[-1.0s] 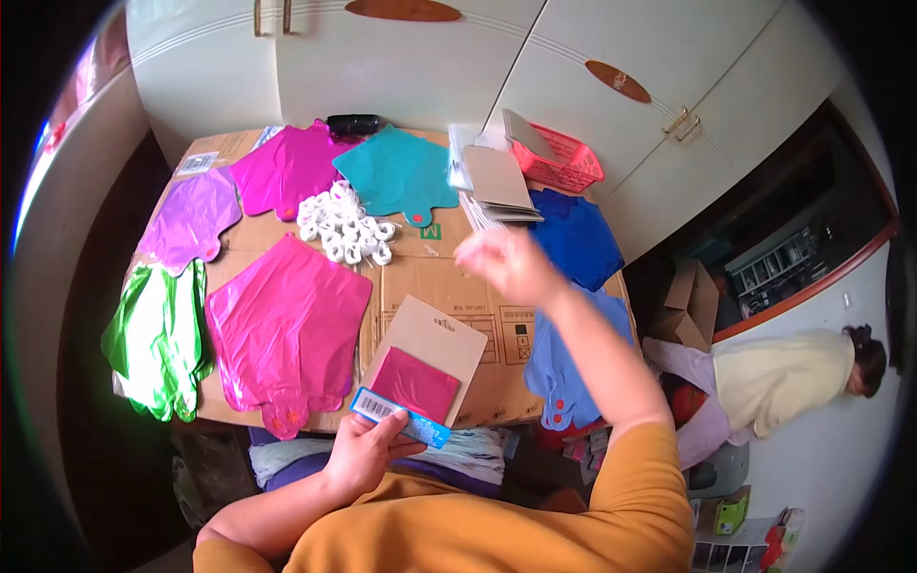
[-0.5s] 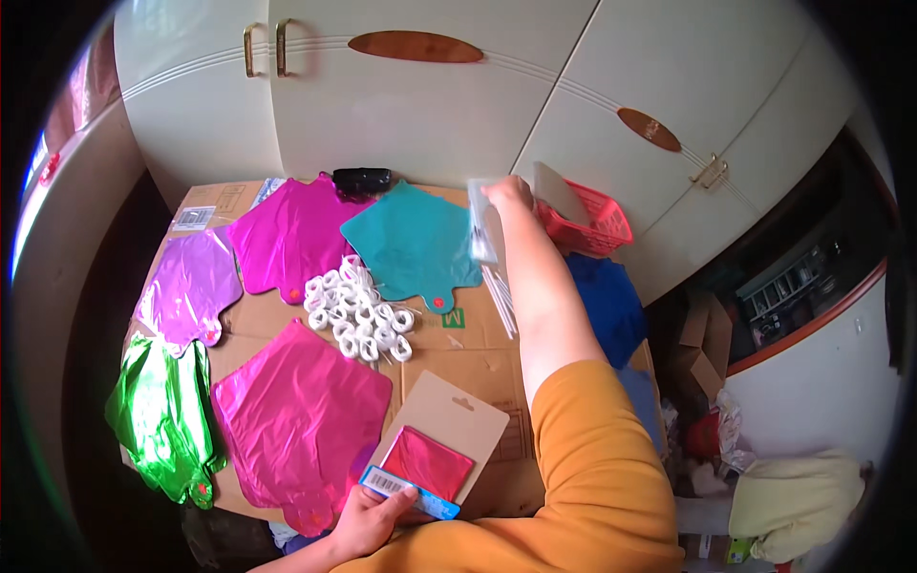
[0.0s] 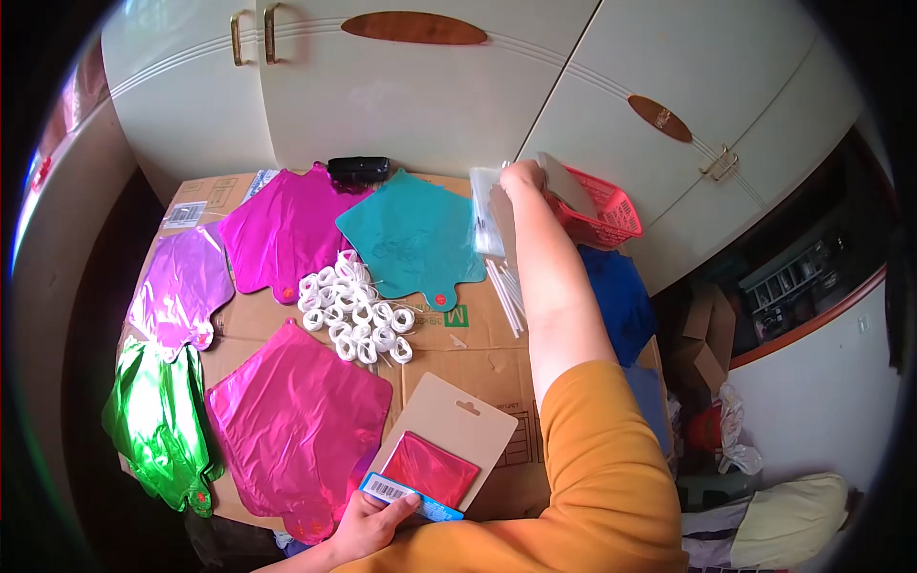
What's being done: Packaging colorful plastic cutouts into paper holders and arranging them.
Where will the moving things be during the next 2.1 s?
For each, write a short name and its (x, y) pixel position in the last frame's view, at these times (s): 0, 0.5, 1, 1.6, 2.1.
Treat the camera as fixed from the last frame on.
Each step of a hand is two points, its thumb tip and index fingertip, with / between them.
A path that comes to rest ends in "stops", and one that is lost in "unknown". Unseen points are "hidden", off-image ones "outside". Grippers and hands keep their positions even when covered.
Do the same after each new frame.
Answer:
cardboard holder with folded magenta foil balloon and blue barcode label: (440, 450) (443, 456) (415, 543) (393, 529) (430, 510)
clear plastic bag: (490, 209) (512, 158) (466, 413) (469, 431) (461, 423)
left hand: (413, 494)/(426, 502) (417, 500)/(430, 507) outside/(393, 572) (372, 564)/(385, 562) (415, 545)/(427, 544)
right hand: (510, 174)/(514, 174) (543, 107)/(541, 113) (444, 358)/(457, 364) (435, 378)/(455, 379) (453, 557)/(440, 547)

